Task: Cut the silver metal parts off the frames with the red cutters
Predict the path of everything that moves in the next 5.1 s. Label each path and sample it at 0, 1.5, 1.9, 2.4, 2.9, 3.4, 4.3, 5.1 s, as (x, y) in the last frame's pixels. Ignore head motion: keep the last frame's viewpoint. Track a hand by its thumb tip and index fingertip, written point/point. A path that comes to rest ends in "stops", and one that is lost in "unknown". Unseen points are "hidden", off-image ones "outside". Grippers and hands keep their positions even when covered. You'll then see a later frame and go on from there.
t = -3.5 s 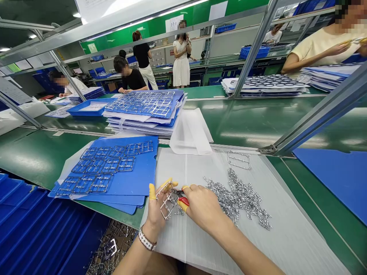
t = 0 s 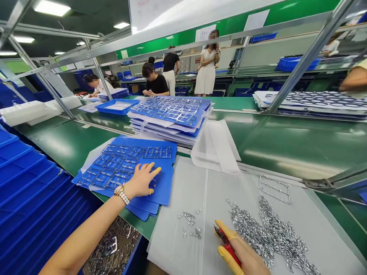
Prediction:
red-handled cutters: (226, 243) (191, 225) (191, 224) (199, 216) (199, 216) (202, 221) (195, 229) (193, 226)
silver metal frame: (151, 180) (182, 212) (183, 211) (185, 213) (185, 213) (182, 211) (182, 206) (181, 207)
left hand: (151, 190)/(161, 170) (171, 193)/(188, 190) (173, 194)/(188, 190) (173, 193)/(193, 194) (174, 195)/(192, 194) (169, 190)/(190, 191) (168, 189)/(187, 186) (166, 189)/(185, 187)
right hand: (223, 245)/(216, 222) (193, 224)/(191, 212) (193, 225)/(192, 215) (204, 217)/(204, 210) (203, 217)/(203, 213) (207, 223)/(207, 219) (198, 230)/(198, 223) (203, 230)/(200, 222)

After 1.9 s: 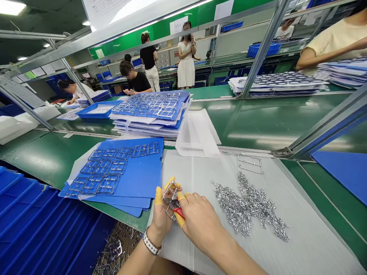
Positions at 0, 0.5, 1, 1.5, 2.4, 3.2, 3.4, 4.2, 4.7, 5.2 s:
red-handled cutters: (178, 209) (185, 201) (185, 201) (189, 205) (183, 213) (182, 211) (193, 197) (175, 224) (178, 206) (180, 208)
silver metal frame: (171, 199) (173, 201) (174, 201) (172, 200) (171, 196) (170, 197) (172, 189) (166, 198) (171, 201) (171, 202)
left hand: (159, 186)/(173, 180) (160, 185)/(178, 183) (161, 187)/(178, 183) (156, 183)/(175, 180) (155, 182)/(172, 177) (153, 183)/(170, 177) (166, 190)/(171, 178) (151, 182)/(170, 178) (159, 185)/(174, 180) (158, 186)/(174, 180)
right hand: (180, 210)/(179, 201) (189, 200)/(189, 194) (188, 200)/(189, 197) (193, 206)/(194, 202) (186, 213)/(186, 207) (191, 212)/(187, 206) (183, 199)/(185, 197) (174, 219)/(166, 203) (178, 207)/(178, 200) (179, 207)/(179, 202)

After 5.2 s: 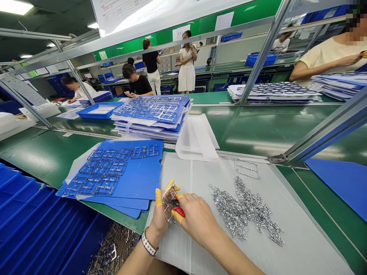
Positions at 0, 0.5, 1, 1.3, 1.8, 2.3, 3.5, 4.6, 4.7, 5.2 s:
red-handled cutters: (178, 209) (185, 203) (184, 201) (186, 206) (185, 207) (183, 210) (202, 207) (209, 215) stops
silver metal frame: (170, 203) (172, 204) (173, 203) (170, 201) (171, 199) (167, 196) (150, 203) hidden hidden hidden
silver metal frame: (151, 150) (151, 150) (151, 150) (151, 150) (151, 150) (151, 150) (151, 150) (149, 144) (152, 148) (156, 166)
left hand: (158, 187)/(174, 182) (156, 187)/(176, 184) (160, 188)/(176, 184) (153, 185)/(174, 183) (155, 186)/(174, 182) (151, 183)/(170, 179) (129, 189)/(154, 182) (155, 157)/(157, 142) (158, 157)/(158, 144) (146, 176)/(161, 160)
right hand: (178, 209)/(178, 203) (186, 203)/(186, 198) (186, 202)/(187, 199) (189, 206)/(190, 203) (187, 206)/(188, 203) (186, 210)/(186, 206) (200, 209)/(197, 201) unknown

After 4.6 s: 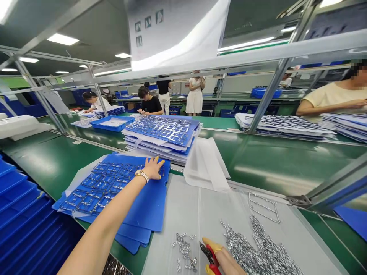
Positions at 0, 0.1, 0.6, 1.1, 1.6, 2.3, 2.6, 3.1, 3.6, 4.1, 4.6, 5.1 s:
red-handled cutters: (221, 264) (222, 265) (219, 264) (216, 264) (208, 265) (187, 246) (189, 249) (194, 250) (198, 242) (197, 241) (199, 251) (198, 252)
silver metal frame: (156, 163) (158, 167) (163, 188) (161, 186) (177, 229) (183, 237) (183, 241) (185, 242) (187, 244) (188, 242) (186, 239) (183, 235)
left hand: (160, 178)/(164, 161) (164, 178)/(165, 163) (150, 199)/(167, 182) (161, 194)/(165, 175) (164, 204)/(180, 201) (166, 210)/(187, 211) (168, 212)/(188, 212) (167, 211)/(188, 212) (169, 212)/(192, 215) (171, 214)/(191, 215) (165, 210)/(187, 210) (163, 207)/(184, 206)

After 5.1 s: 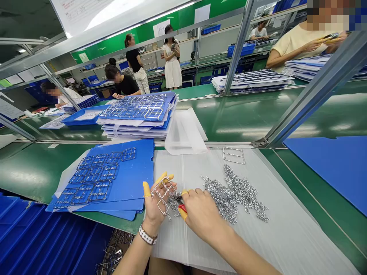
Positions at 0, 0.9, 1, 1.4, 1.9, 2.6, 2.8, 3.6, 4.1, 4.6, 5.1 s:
red-handled cutters: (181, 204) (175, 207) (175, 207) (192, 203) (172, 206) (175, 192) (167, 204) (166, 207) (167, 206) (173, 197) (172, 197)
silver metal frame: (163, 196) (165, 192) (164, 192) (122, 226) (150, 203) (158, 197) (156, 198) (159, 201) (160, 200) (163, 200) (164, 200)
left hand: (146, 181)/(166, 174) (148, 180)/(165, 173) (147, 179)/(165, 172) (108, 208)/(129, 196) (133, 201)/(131, 184) (145, 180)/(163, 178) (146, 182)/(160, 176) (145, 189)/(161, 180) (149, 189)/(163, 181) stops
right hand: (182, 205)/(184, 201) (178, 207)/(179, 204) (178, 207)/(179, 204) (195, 205)/(192, 198) (161, 202)/(165, 203) (174, 195)/(172, 189) (167, 203)/(167, 195) (165, 206)/(167, 201) (171, 204)/(171, 200) (174, 197)/(178, 195) (173, 196)/(176, 195)

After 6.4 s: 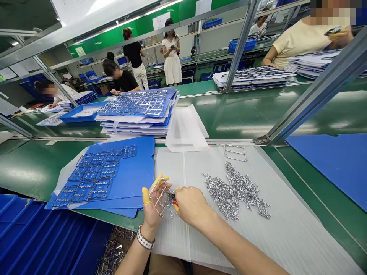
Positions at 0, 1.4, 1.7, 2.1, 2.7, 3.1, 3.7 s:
red-handled cutters: (174, 200) (194, 206) (194, 208) (195, 209) (196, 211) (180, 204) (167, 204)
silver metal frame: (161, 196) (92, 250) hidden hidden hidden hidden hidden
silver metal frame: (100, 189) (100, 189) (100, 189) (103, 196) (114, 189) (155, 192) (159, 200)
left hand: (145, 185)/(162, 177) (81, 238)/(97, 221) (69, 247)/(71, 236) (106, 200)/(110, 199) (116, 190)/(118, 170) (141, 179)/(157, 173) (145, 186)/(160, 177)
right hand: (178, 200)/(178, 199) (190, 210)/(184, 194) unknown

